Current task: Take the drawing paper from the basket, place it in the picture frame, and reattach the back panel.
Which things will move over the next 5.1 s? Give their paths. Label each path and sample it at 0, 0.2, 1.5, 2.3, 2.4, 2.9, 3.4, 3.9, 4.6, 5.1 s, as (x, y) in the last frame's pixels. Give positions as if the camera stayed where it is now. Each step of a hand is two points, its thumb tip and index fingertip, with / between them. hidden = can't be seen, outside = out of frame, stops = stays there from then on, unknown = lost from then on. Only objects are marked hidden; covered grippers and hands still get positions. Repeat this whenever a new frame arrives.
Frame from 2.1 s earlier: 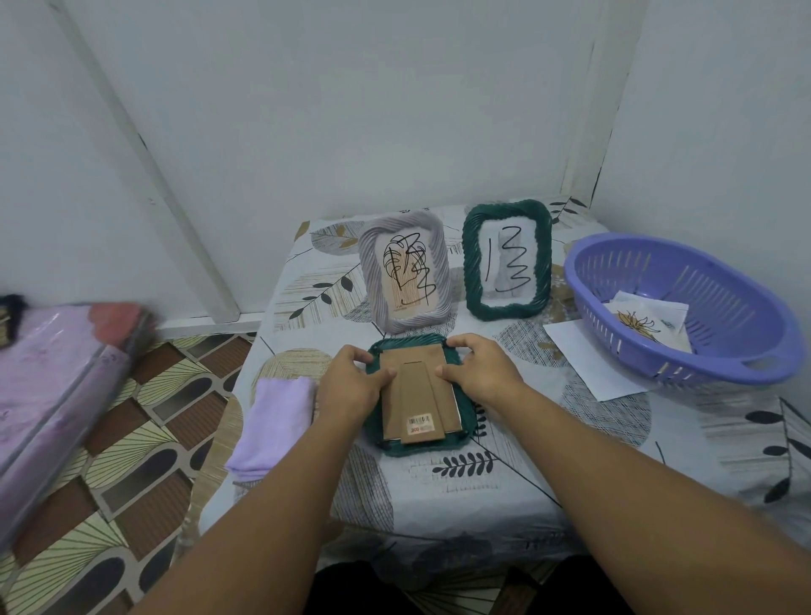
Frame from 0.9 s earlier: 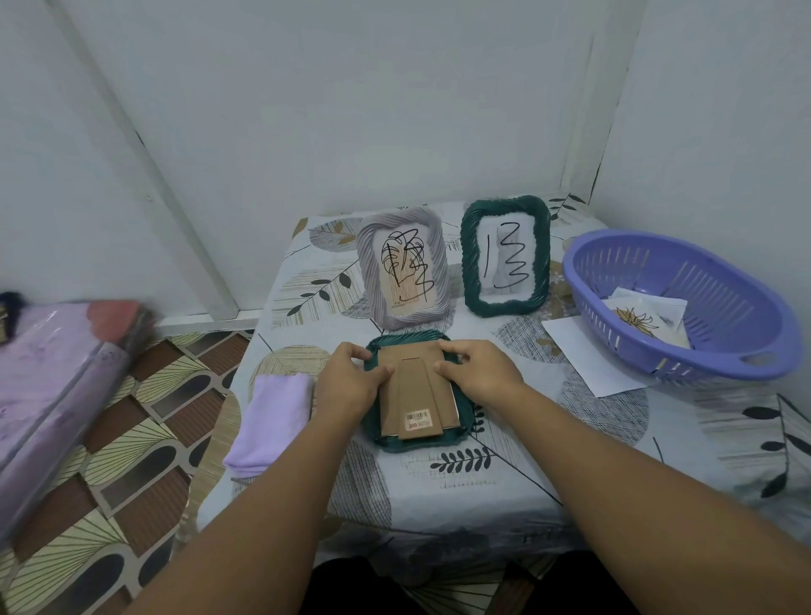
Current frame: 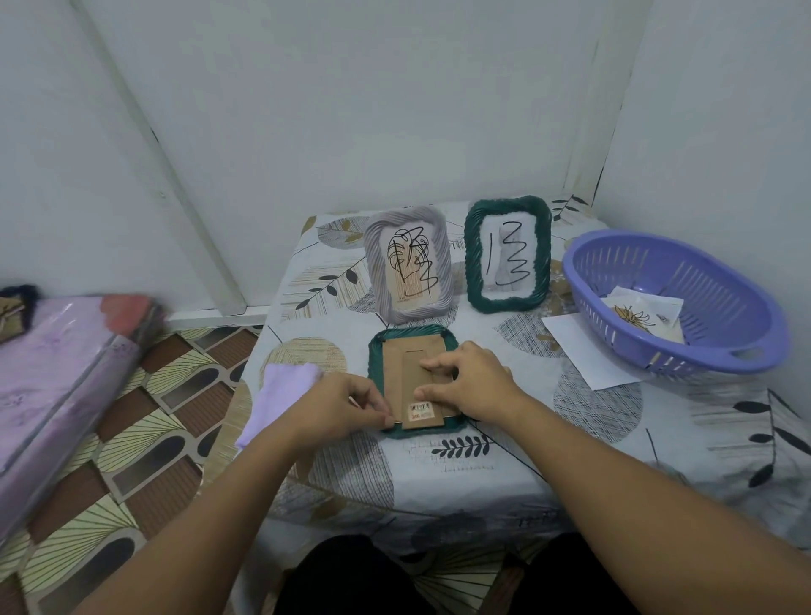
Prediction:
left hand: (396, 412)/(390, 411) (398, 417)/(390, 414) (386, 408)/(386, 415) (411, 385)/(403, 369) (412, 388)/(403, 370) (411, 388)/(404, 373) (412, 389)/(404, 373) (412, 389)/(403, 373) (374, 369)/(365, 367) (374, 376)/(373, 376)
right hand: (410, 393)/(420, 360) (410, 393)/(421, 360) (409, 393)/(422, 363) (430, 391)/(426, 367) (434, 405)/(427, 370) (447, 418)/(429, 373) (446, 411)/(429, 371) (452, 412)/(431, 377) (451, 381)/(428, 378) (444, 361)/(435, 361)

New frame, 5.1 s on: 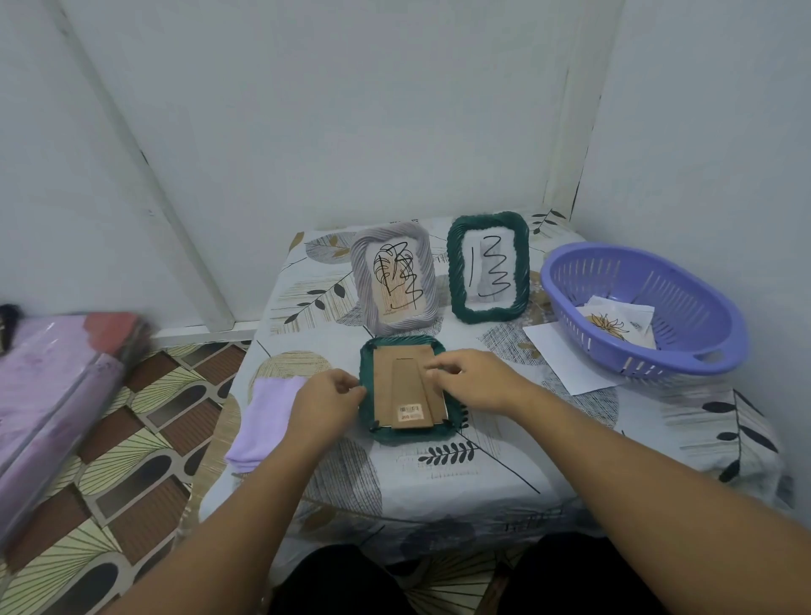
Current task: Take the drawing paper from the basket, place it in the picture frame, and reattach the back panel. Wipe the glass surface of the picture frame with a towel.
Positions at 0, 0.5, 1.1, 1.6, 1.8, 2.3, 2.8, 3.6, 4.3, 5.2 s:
green picture frame: (409, 389) (411, 364) (406, 357) (404, 373) (408, 379) (406, 399) (408, 403) stops
brown cardboard back panel: (408, 387) (415, 369) hidden hidden hidden hidden hidden hidden hidden hidden
lilac towel: (265, 422) (265, 422) (265, 422) (265, 422) (265, 422) (265, 422) (265, 422) (292, 397) (325, 388) (334, 378)
left hand: (361, 387)/(360, 387) (395, 347)/(398, 330) (414, 366)/(413, 346) (363, 354)/(368, 357) (366, 363)/(369, 370) (368, 384)/(349, 403) (333, 368)/(322, 374) (297, 356)/(300, 359) (334, 344)/(336, 305) (349, 338)/(321, 338)
right hand: (429, 371)/(420, 371) (415, 302)/(410, 328) (437, 331)/(428, 330) (443, 344)/(425, 336) (436, 350)/(429, 340) (428, 373)/(430, 376) (426, 364)/(436, 351) (361, 368)/(357, 355) (351, 345)/(357, 345) (366, 312)/(363, 314)

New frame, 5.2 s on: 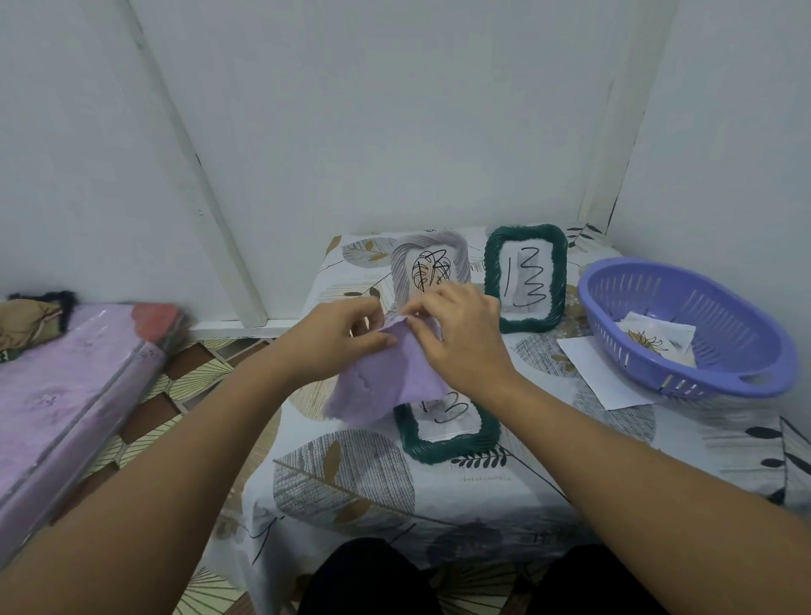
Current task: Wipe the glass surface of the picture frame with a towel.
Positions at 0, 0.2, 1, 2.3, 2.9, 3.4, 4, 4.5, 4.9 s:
green picture frame: (445, 408) (445, 408) (445, 408) (445, 408) (445, 408) (435, 404) (431, 405) stops
lilac towel: (384, 374) (388, 365) (448, 376) (542, 413) (510, 424) (509, 427) (492, 426) stops
left hand: (393, 339)/(368, 337) (383, 336)/(373, 334) (464, 415)/(468, 414) (441, 355)/(450, 347) (382, 360)/(383, 361) (400, 372)/(392, 363) (390, 371)/(389, 362) (396, 367)/(392, 359) (397, 369)/(392, 361)
right hand: (410, 315)/(407, 317) (428, 306)/(423, 308) (515, 322)/(504, 318) (455, 385)/(469, 369) (447, 377)/(450, 411) (434, 399)/(426, 392) (420, 383)/(420, 382) (422, 392)/(422, 388) (424, 394)/(423, 391)

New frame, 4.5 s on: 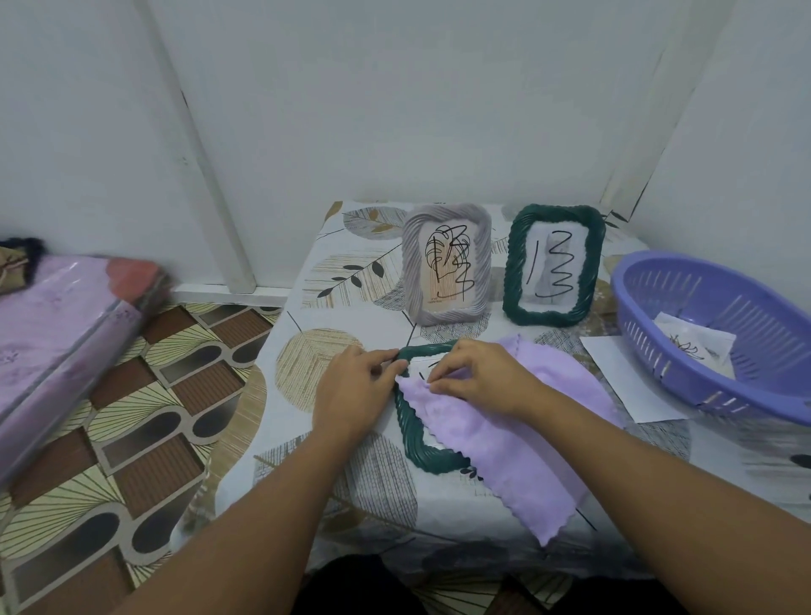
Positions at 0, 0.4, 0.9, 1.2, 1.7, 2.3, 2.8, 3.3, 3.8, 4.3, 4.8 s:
lilac towel: (516, 435) (516, 435) (512, 434) (503, 430) (506, 432) (504, 428) (501, 429) (504, 421) (504, 429) (511, 440) (510, 440)
right hand: (430, 387)/(430, 382) (432, 389)/(430, 386) (426, 386)/(429, 384) (418, 372)/(420, 370) (420, 371)/(417, 371) (421, 374)/(417, 374) (421, 371)/(416, 371) (462, 337)/(456, 335) (427, 381)/(425, 378) (432, 394)/(429, 392) (428, 389)/(426, 388)

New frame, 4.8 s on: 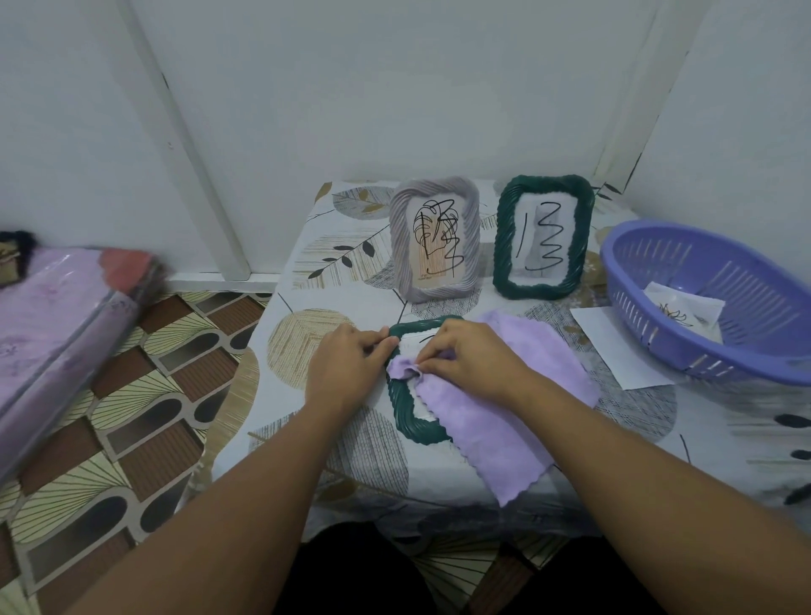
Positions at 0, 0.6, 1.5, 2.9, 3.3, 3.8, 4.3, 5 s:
lilac towel: (499, 410) (504, 414) (503, 417) (493, 392) (492, 392) (491, 389) (491, 392) (505, 391)
right hand: (418, 363)/(416, 362) (423, 380)/(421, 378) (419, 385)/(417, 381) (424, 336)/(423, 337) (421, 338)/(419, 340) (424, 332)/(422, 336) (414, 339)/(413, 341) (463, 326)/(459, 329)

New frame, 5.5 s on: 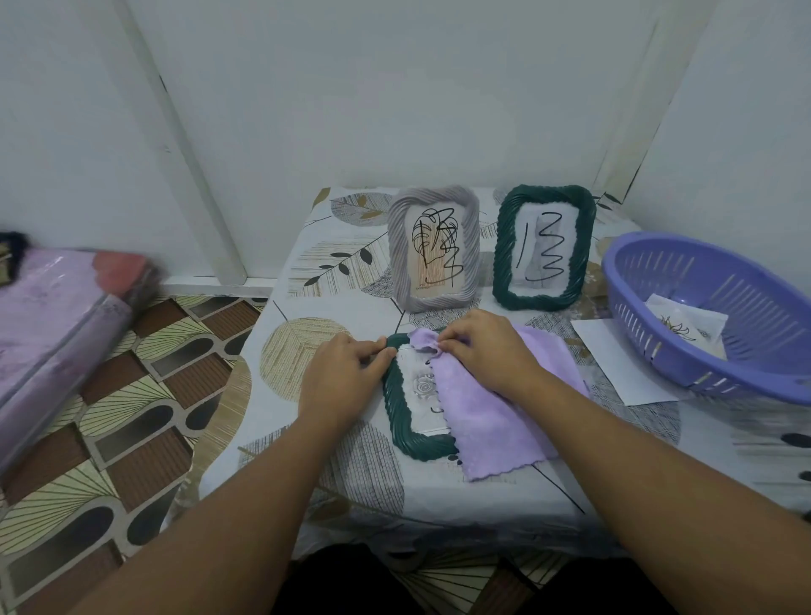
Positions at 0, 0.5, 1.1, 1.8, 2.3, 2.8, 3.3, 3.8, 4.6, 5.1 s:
lilac towel: (502, 403) (496, 404) (496, 409) (495, 412) (496, 414) (496, 416) (518, 414) (506, 422) (504, 429) (503, 430)
right hand: (441, 342)/(438, 345) (436, 343)/(435, 351) (440, 349)/(438, 354) (431, 355)/(430, 361) (429, 350)/(428, 355) (429, 361)/(426, 365) (494, 348)/(489, 345) (448, 370)/(444, 374) (443, 369)/(438, 374) (442, 374)/(436, 378)

